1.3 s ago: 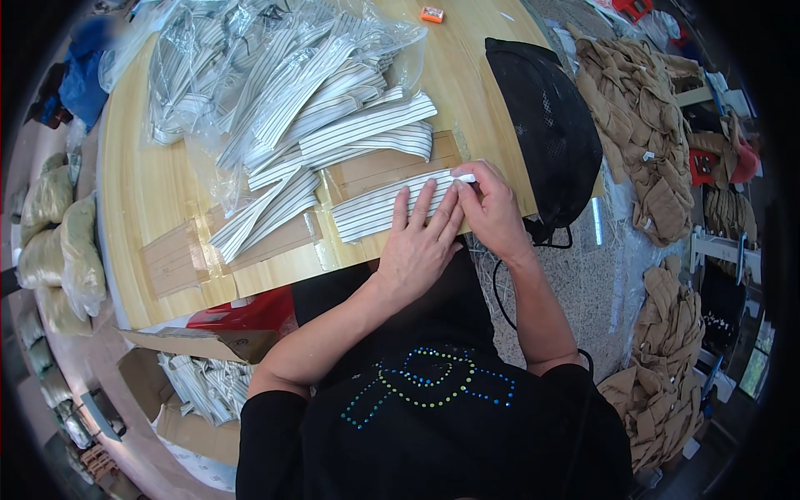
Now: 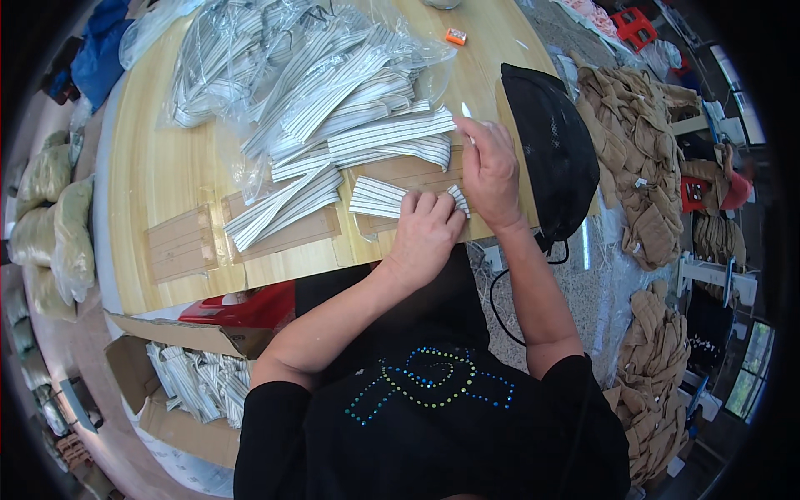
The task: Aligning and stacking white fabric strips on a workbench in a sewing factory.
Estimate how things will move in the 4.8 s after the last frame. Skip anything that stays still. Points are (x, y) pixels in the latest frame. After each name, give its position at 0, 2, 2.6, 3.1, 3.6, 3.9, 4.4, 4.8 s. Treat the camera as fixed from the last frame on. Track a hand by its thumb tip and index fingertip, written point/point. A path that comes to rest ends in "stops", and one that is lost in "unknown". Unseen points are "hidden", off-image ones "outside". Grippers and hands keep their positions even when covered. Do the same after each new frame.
white marking pencil: (466, 115) (488, 157) (488, 155) (489, 156) (485, 158) (490, 158) (485, 182) (478, 188)
white striped fabric strip: (408, 201) (361, 228) (366, 231) (280, 197) (269, 213) stops
white striped fabric strip: (391, 130) (409, 199) (412, 202) stops
left hand: (450, 232)/(454, 216) (399, 247)/(407, 213) (393, 257)/(404, 231) (286, 219)/(295, 201) (456, 250)/(462, 207) (454, 254)/(462, 210) (460, 256)/(467, 213) (463, 255)/(471, 211)
right hand: (459, 150)/(451, 126) (467, 186)/(478, 153) (465, 185)/(477, 153) (465, 183)/(476, 153) (467, 184)/(476, 152) (477, 180)/(482, 152) (480, 185)/(476, 178) (475, 193)/(471, 184)

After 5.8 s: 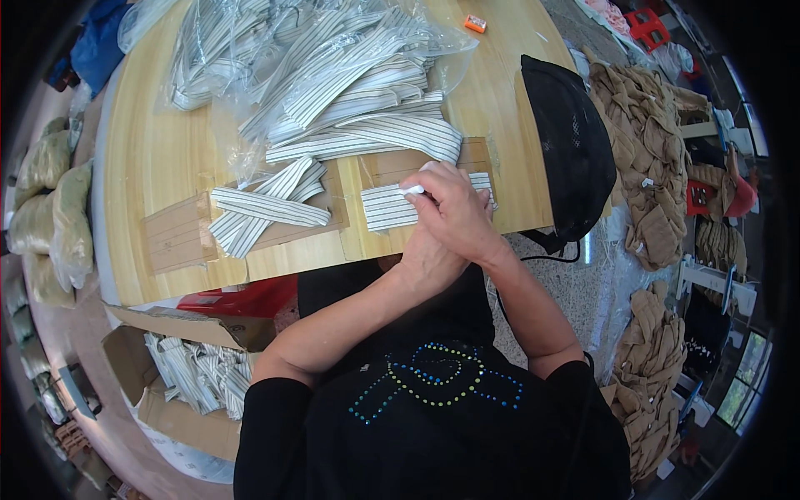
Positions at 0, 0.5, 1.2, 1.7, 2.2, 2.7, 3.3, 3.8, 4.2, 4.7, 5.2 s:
white marking pencil: (412, 190) (467, 127) (483, 154) (500, 157) (506, 178) (494, 183) (456, 186) (464, 180) (451, 179) (438, 159) (481, 80)
white striped fabric strip: (426, 201) (422, 225) (277, 223) stops
white striped fabric strip: (368, 136) (367, 137) (418, 191) (417, 201) (416, 202) (416, 203) (417, 205) (421, 202) (422, 202) (423, 203) (318, 212)
white striped fabric strip: hidden hidden (360, 134) (360, 134) (360, 134) (360, 134) (360, 134) (360, 134) (360, 134) (360, 134) (386, 118)
left hand: (472, 235)/(491, 198) (465, 256)/(478, 238) (402, 229)/(422, 203) (463, 243)/(475, 205) (467, 247)/(476, 206) (471, 253)/(480, 207) (472, 251)/(476, 214) (475, 248)/(479, 212) (470, 248)/(479, 215) (472, 237)/(477, 210) (356, 239)/(365, 222)
right hand: (412, 193)/(411, 185) (460, 142)/(463, 121) (470, 186)/(468, 162) (482, 186)/(487, 157) (500, 181)/(502, 167) (491, 187)/(488, 177) (459, 193)/(456, 183) (457, 184)/(459, 179) (443, 189)/(446, 184) (429, 170)/(423, 162) (467, 100)/(466, 74)

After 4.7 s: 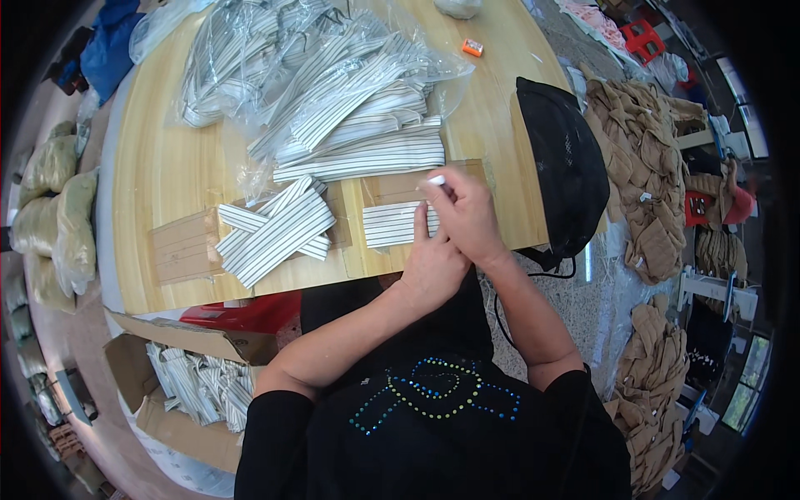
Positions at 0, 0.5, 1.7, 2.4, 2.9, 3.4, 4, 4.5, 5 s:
white marking pencil: (436, 181) (476, 105) (513, 194) (490, 206) (453, 207) (415, 208) (452, 142) (518, 179) (498, 189)
white striped fabric strip: (422, 224) (322, 231) (280, 228) (280, 228) (280, 228) (280, 228) (280, 228) hidden hidden
white striped fabric strip: (362, 156) (387, 142) (421, 220) (419, 222) (420, 223) (428, 220) (401, 240) (276, 219) (277, 227)
white striped fabric strip: hidden hidden (364, 161) (364, 161) (364, 161) (364, 161) (363, 160) (424, 205) (419, 220)
left hand: (470, 256)/(475, 230) (358, 257)/(367, 242) (465, 266)/(473, 225) (472, 269)/(480, 228) (472, 265)/(476, 237) (470, 257)/(483, 221) (445, 270)/(454, 255) (303, 224)/(312, 210) (468, 249)/(472, 218)
right hand: (428, 192)/(423, 183) (463, 124)/(462, 99) (496, 197)/(501, 183) (483, 211)/(484, 204) (452, 212)/(452, 203) (412, 217)/(411, 208) (441, 149)/(441, 132) (492, 194)/(503, 175) (477, 203)/(488, 185)

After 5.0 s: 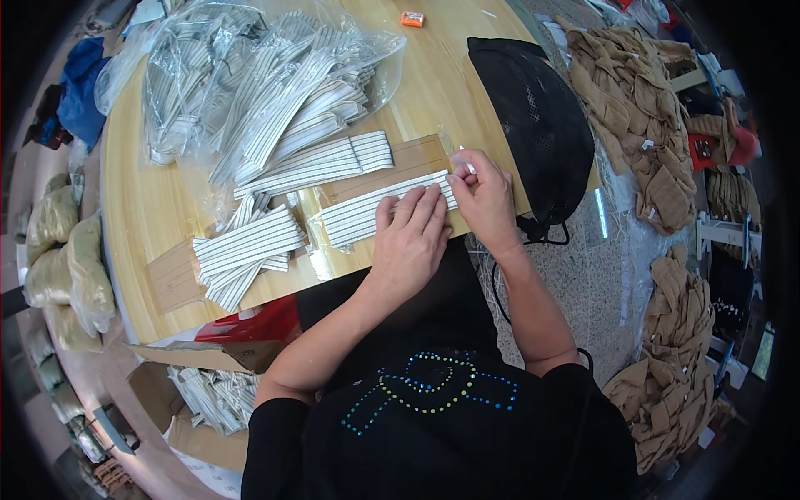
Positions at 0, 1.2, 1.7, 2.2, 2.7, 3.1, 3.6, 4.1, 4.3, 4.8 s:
white marking pencil: (468, 161) (460, 181) (418, 190) (378, 200) (381, 137) (421, 148) (464, 163) (460, 154) (463, 153) (481, 169)
white striped fabric strip: (388, 209) (389, 210) (389, 210) (391, 211) (370, 209) (219, 267) (228, 231) stops
white striped fabric strip: (300, 169) (300, 169) (300, 169) (300, 169) (300, 169) (301, 166) (386, 191) (388, 210) stops
left hand: (444, 231)/(441, 198) (457, 248)/(454, 206) (454, 247)/(455, 212) (454, 236)/(459, 199) (440, 237)/(447, 212) (288, 269)/(292, 253) (297, 247)/(299, 230) (445, 242)/(443, 203) (447, 243)/(443, 203) (452, 249)/(446, 205)
right hand: (448, 181)/(455, 159) (454, 186)/(451, 179) (420, 198)/(416, 187) (377, 204)/(379, 197) (371, 149)/(368, 135) (353, 139)/(352, 121) (449, 177)/(450, 161) (448, 183)/(452, 156) (449, 183)/(455, 154) (469, 173)/(474, 158)

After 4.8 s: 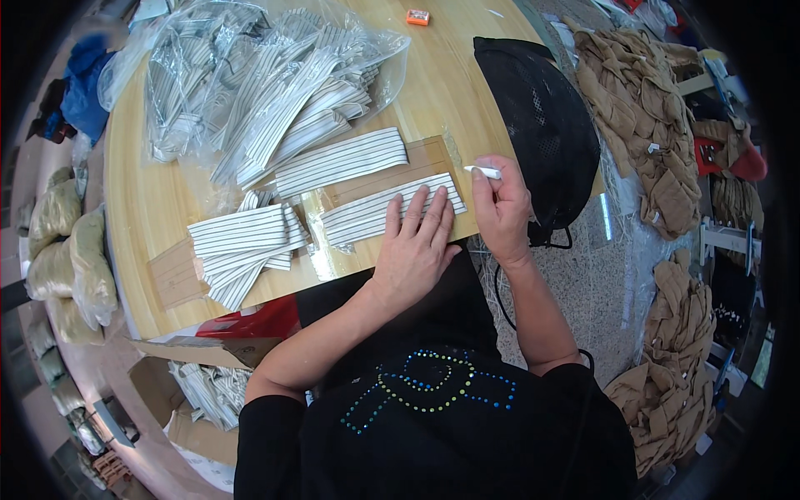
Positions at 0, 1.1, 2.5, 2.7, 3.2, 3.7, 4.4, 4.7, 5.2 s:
white marking pencil: (484, 171) (419, 187) (470, 143) (459, 150) (468, 152) (472, 157) (458, 183) (443, 183) (392, 198)
white striped fabric strip: (391, 210) (394, 214) (253, 239) stops
white striped fabric strip: (340, 161) (340, 161) (391, 186) (378, 198) (384, 213) (387, 213) (391, 213) stops
left hand: (453, 251)/(448, 206) (456, 250)/(461, 218) (306, 238)/(312, 217) (427, 241)/(435, 203) (448, 250)/(444, 202) (454, 252)/(447, 202) (457, 254)/(459, 208) (458, 251)/(461, 210) (456, 241)/(461, 202)
right hand: (472, 175)/(477, 160) (416, 194)/(417, 184) (455, 169)/(454, 154) (450, 179)/(448, 161) (452, 186)/(455, 161) (457, 180)/(459, 155) (454, 188)/(453, 178) (438, 192)/(438, 182) (389, 205)/(389, 197)

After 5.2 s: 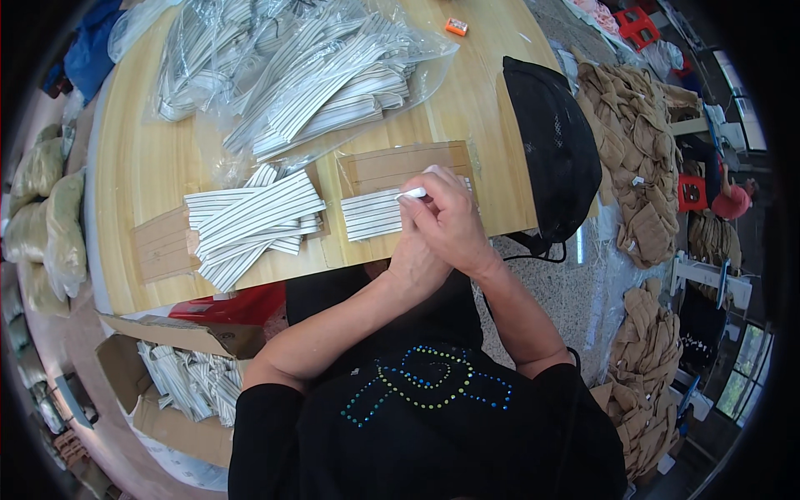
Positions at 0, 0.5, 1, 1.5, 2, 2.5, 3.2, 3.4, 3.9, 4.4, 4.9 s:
white marking pencil: (412, 192) (419, 134) (423, 121) (487, 173) (485, 171) (481, 188) (499, 182) (487, 186) (472, 185) (439, 187) (410, 166)
white striped fabric strip: (406, 210) (400, 199) (257, 214) (261, 226) stops
white striped fabric strip: hidden (333, 121) (345, 142) (399, 192) (404, 205) (401, 207) (403, 208) (402, 208) (403, 209) (405, 210) (409, 209)
left hand: (459, 243)/(468, 207) (458, 232)/(466, 207) (294, 212)/(302, 203) (434, 220)/(445, 198) (449, 235)/(457, 207) (456, 255)/(461, 213) (459, 256)/(465, 213) (455, 255)/(465, 212) (458, 254)/(465, 216) (456, 251)/(464, 220) (456, 237)/(468, 206)
right hand: (409, 199)/(410, 191) (403, 145)/(400, 130) (417, 139)/(410, 115) (464, 192)/(466, 169) (466, 190)/(476, 163) (475, 190)/(477, 177) (493, 185)/(490, 178) (482, 189)/(479, 183) (466, 190)/(467, 183) (431, 197)/(433, 189) (406, 171)/(404, 160)

